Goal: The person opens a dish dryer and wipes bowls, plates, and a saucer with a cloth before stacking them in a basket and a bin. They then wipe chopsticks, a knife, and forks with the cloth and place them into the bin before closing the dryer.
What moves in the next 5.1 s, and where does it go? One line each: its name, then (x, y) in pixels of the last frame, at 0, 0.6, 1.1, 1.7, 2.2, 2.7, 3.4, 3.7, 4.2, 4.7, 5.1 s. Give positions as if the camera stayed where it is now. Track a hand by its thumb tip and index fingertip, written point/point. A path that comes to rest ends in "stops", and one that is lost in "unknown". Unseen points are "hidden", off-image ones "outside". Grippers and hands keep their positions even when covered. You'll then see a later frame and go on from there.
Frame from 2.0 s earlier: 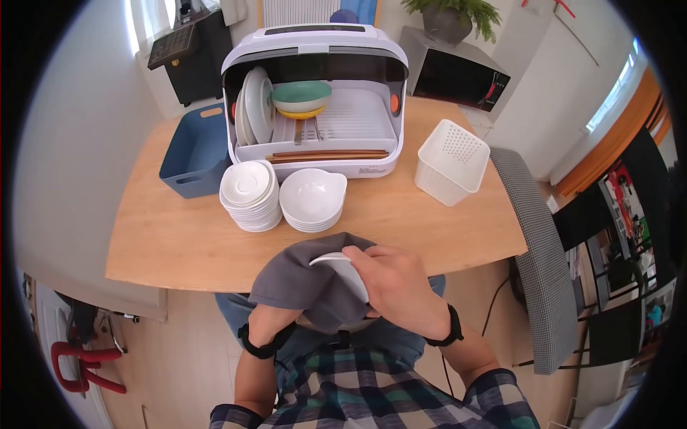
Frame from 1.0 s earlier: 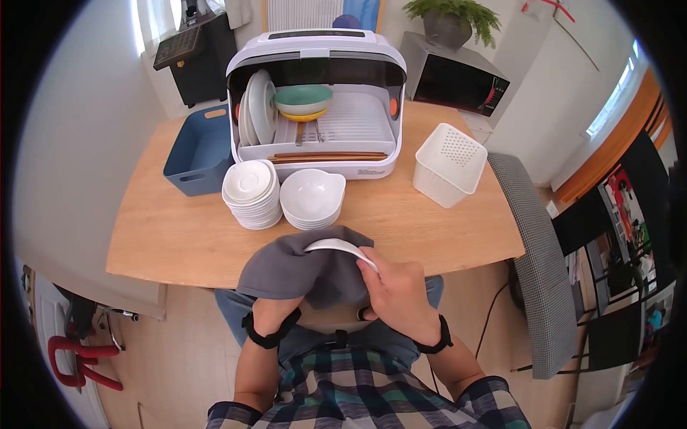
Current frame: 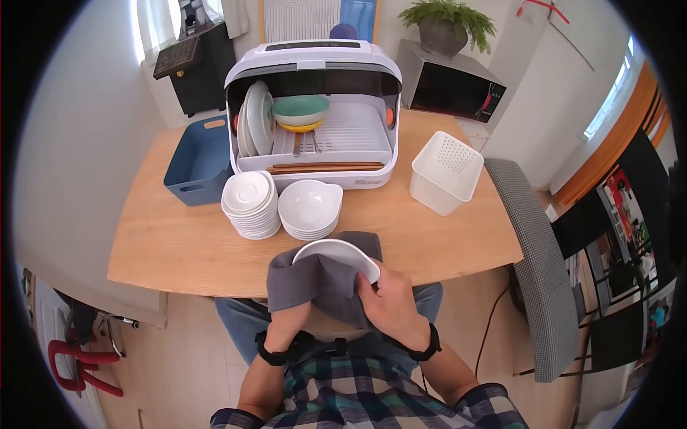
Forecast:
gray cloth: (317, 284) (271, 281) (271, 283) (269, 281) (271, 281) (182, 245) (193, 243) (193, 243) (206, 230) (224, 234) (224, 234)
white bowl with tab handle: (337, 258) (325, 210) (310, 202) stops
white perforated basket: (447, 172) (447, 172) (447, 172) (447, 172) (447, 172) (447, 172) (446, 177) (441, 197) (425, 211) (402, 237) (392, 257)
left hand: (313, 266)/(312, 253) (240, 282)/(235, 268) (245, 285)/(240, 270) (247, 287)/(240, 271) (236, 282)/(235, 269) (156, 239)/(151, 228) (183, 266)/(180, 254) (184, 268)/(182, 259) (182, 253)/(181, 235) (244, 234)/(255, 164) (247, 225)/(260, 166)
right hand: (359, 274)/(357, 257) (352, 204)/(348, 188) (334, 197)/(328, 189) (327, 197)/(336, 187) (337, 214)/(342, 217) (359, 240)/(356, 231) (451, 206)/(456, 201) (428, 237)/(432, 231) (474, 213)/(475, 200) (455, 224)/(449, 200) (442, 246)/(434, 209)

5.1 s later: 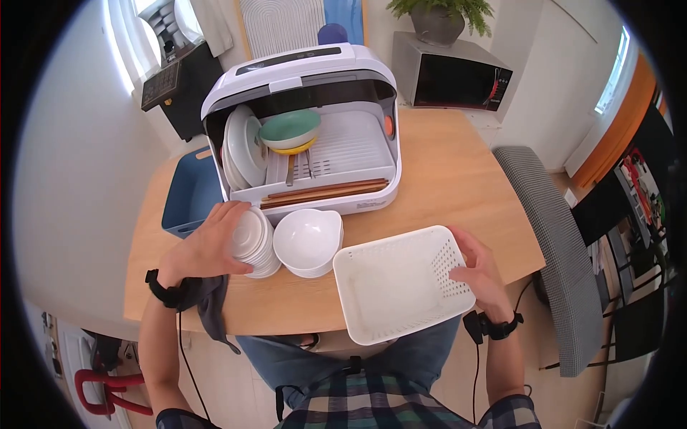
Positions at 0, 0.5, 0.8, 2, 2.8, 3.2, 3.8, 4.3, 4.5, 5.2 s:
white perforated basket: (403, 283) (400, 282) (399, 282) (395, 279) (396, 265) (395, 266) (391, 270) (394, 267) (395, 267) (392, 262)
small white saucers, nested: (247, 234) (242, 232) (244, 234) (408, 285) (432, 268) (434, 275) (437, 268) stops
small white dish: hidden hidden hidden (277, 245) (277, 245) (277, 245) (263, 241) (254, 238) stops
left hand: (245, 269)/(249, 206) (242, 267)/(240, 206) (246, 267)/(245, 207) (399, 310)/(408, 264) (431, 281)/(438, 248) (429, 292)/(423, 266) (412, 264)/(429, 230) (245, 279)/(247, 211) stops
right hand: (455, 274)/(445, 231) (453, 277)/(437, 236) (452, 276)/(437, 237) (452, 273)/(444, 241) (456, 262)/(449, 237) (459, 251)/(449, 233) (437, 293)/(441, 242) (435, 296)/(438, 254) (433, 299)/(438, 255) (431, 292)/(437, 249)

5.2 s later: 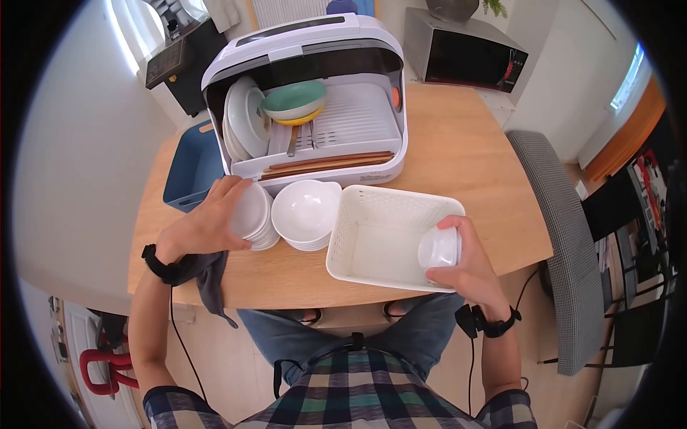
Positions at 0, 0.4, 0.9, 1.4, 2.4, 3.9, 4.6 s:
small white saucers, nested: (439, 248) (443, 247) (441, 246) (443, 244) (450, 241) stops
small white dish: (249, 210) (249, 206) (413, 238) (424, 250) (437, 241) stops
small white dish: hidden hidden (262, 207) (262, 207) (262, 207) (247, 212) (414, 241)
left hand: (243, 247)/(249, 180) (237, 245)/(248, 177) (383, 259)/(406, 209) (396, 269)/(412, 229) (419, 259)/(423, 227) (242, 247)/(240, 186) (382, 246)/(393, 213)
right hand: (433, 272)/(441, 228) (436, 270)/(443, 223) (433, 269)/(441, 223) (436, 266)/(443, 223) (427, 271)/(437, 203) (430, 268)/(437, 210) (430, 263)/(441, 208)

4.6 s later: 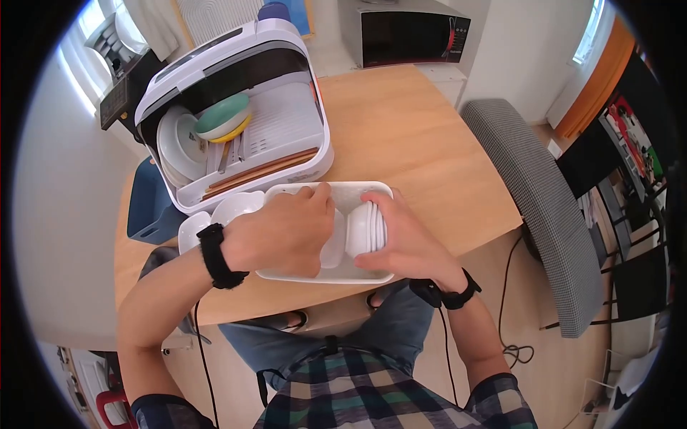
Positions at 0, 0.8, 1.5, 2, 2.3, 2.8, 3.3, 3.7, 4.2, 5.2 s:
small white dish: (333, 238) (354, 226) (347, 234) (349, 241) (349, 240) (350, 237) (354, 237) (364, 234) hidden hidden
small white dish: (193, 231) (193, 231) (193, 231) (198, 236) (198, 236) (225, 217) (338, 239) (340, 238) (341, 237) (342, 245)
left hand: (306, 248)/(314, 212) (336, 252)/(341, 216) (186, 273)/(190, 215) (201, 271)/(188, 213) (199, 269)/(186, 213) (218, 260)/(209, 176) (309, 256)/(317, 218) (325, 261)/(327, 217) (330, 260)/(332, 227) (206, 272)/(191, 217)
right hand: (363, 257)/(371, 196) (348, 260)/(360, 190) (349, 260)/(353, 203) (356, 268)/(353, 211) (354, 267)/(355, 209) (357, 265)/(356, 206) (355, 266)/(356, 204) (354, 268)/(359, 205) (345, 267)/(342, 209) (351, 273)/(344, 212)

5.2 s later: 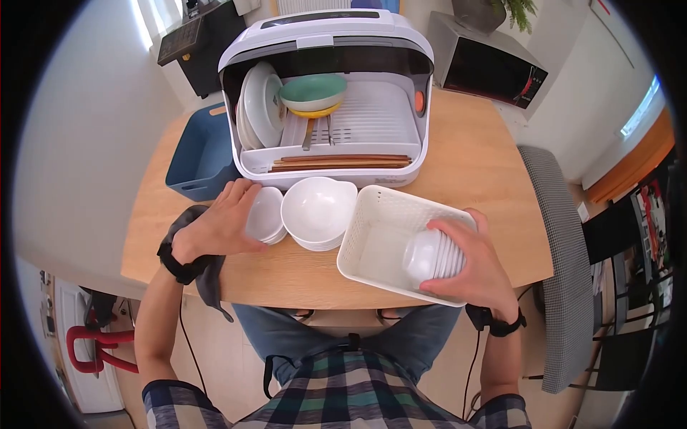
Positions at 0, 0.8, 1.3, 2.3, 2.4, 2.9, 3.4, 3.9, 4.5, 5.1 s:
white perforated basket: (405, 245) (414, 248) (418, 248) (412, 245) (404, 246) (402, 249) (404, 253) (410, 254) (419, 253) (410, 251)
small white dish: (264, 213) (379, 224) (403, 253) (413, 253) (413, 255) (413, 259) (413, 263) (416, 258) (422, 255) hidden
small white dish: hidden hidden (263, 213) (263, 213) (263, 213) (266, 219) (263, 216) (363, 219) (406, 257) (407, 256)
left hand: (259, 248)/(258, 185) (353, 267)/(379, 174) (376, 263)/(396, 219) (400, 269)/(412, 226) (369, 237)/(385, 195) (258, 255)/(270, 190) (259, 250)/(261, 189) (334, 261)/(366, 175) (389, 270)/(416, 225) (389, 273)/(403, 240)
right hand: (429, 287)/(437, 229) (429, 282)/(440, 223) (427, 280)/(440, 219) (417, 281)/(424, 229) (418, 279)/(426, 230) (419, 286)/(425, 231) (421, 288)/(426, 233) (424, 283)/(433, 220) (423, 279)/(439, 217) (411, 283)/(422, 223)

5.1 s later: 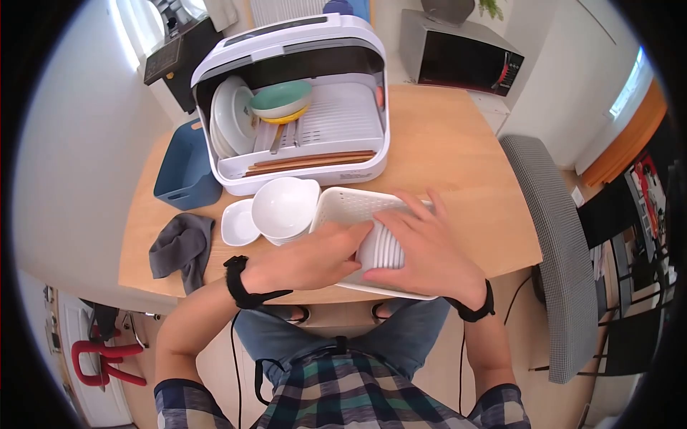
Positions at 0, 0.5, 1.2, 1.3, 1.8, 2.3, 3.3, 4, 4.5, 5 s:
white bowl with tab handle: (284, 207) (284, 207) (284, 207) (284, 207) (284, 207) (284, 207) (283, 203) (342, 212) (354, 245) (368, 240)
small white dish: (239, 222) (238, 220) (220, 204) (270, 205) (361, 249) (364, 245) (367, 243) (367, 243) hidden hidden
left hand: (353, 265)/(367, 232) (233, 243)/(238, 199) (230, 250)/(220, 165) (264, 253)/(272, 161) (341, 257)/(362, 219) (350, 263)/(362, 232) (297, 184)/(304, 171) (322, 208)/(314, 206) (365, 238)/(359, 226) (355, 246)/(362, 226)
right hand: (374, 274)/(380, 212) (373, 273)/(385, 218) (378, 273)/(386, 209) (379, 273)/(387, 210) (377, 271)/(392, 204) (374, 273)/(389, 208) (373, 269)/(386, 205) (374, 271)/(387, 208) (372, 270)/(386, 204) (369, 277)/(385, 201)

